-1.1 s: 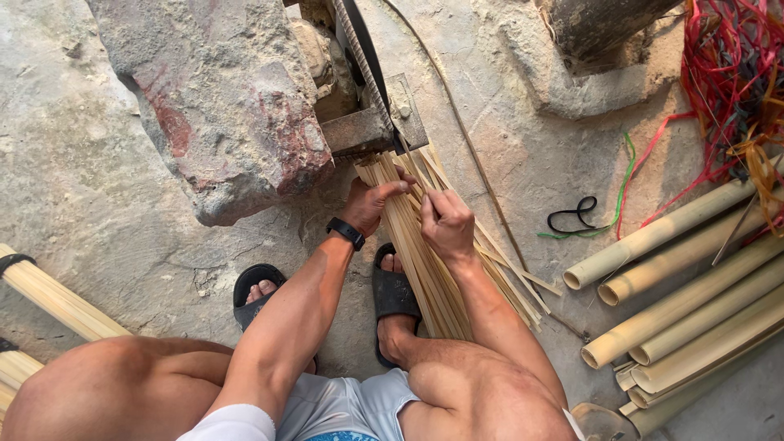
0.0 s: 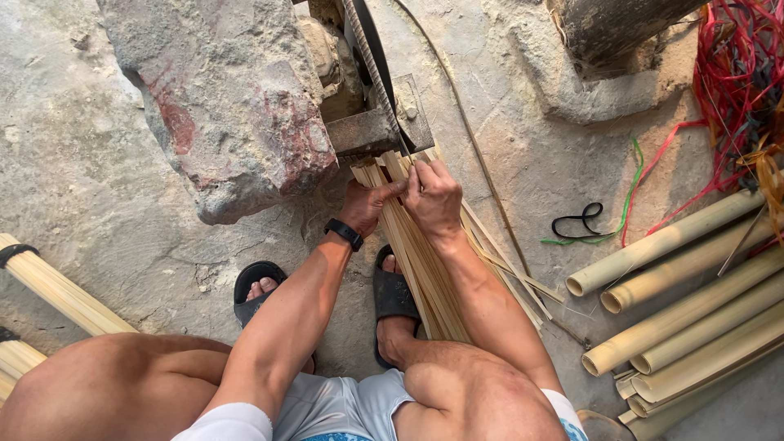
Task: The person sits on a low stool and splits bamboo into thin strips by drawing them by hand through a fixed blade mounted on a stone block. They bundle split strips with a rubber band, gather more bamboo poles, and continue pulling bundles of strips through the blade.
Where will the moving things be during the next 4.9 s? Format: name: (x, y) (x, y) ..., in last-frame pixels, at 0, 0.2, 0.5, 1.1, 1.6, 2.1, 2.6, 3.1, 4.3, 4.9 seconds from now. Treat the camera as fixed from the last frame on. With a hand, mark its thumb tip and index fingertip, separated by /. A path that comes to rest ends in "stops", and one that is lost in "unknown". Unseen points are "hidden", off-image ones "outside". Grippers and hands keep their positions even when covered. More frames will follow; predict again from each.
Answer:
right hand: (412, 167)/(413, 165) (416, 176)/(417, 176) (427, 206)/(425, 197) (440, 206)/(445, 193) (413, 167)/(412, 165) (430, 197)/(429, 195) (440, 200)/(439, 187) (422, 179)/(422, 176) (426, 187)/(424, 186) (423, 210)/(423, 208)

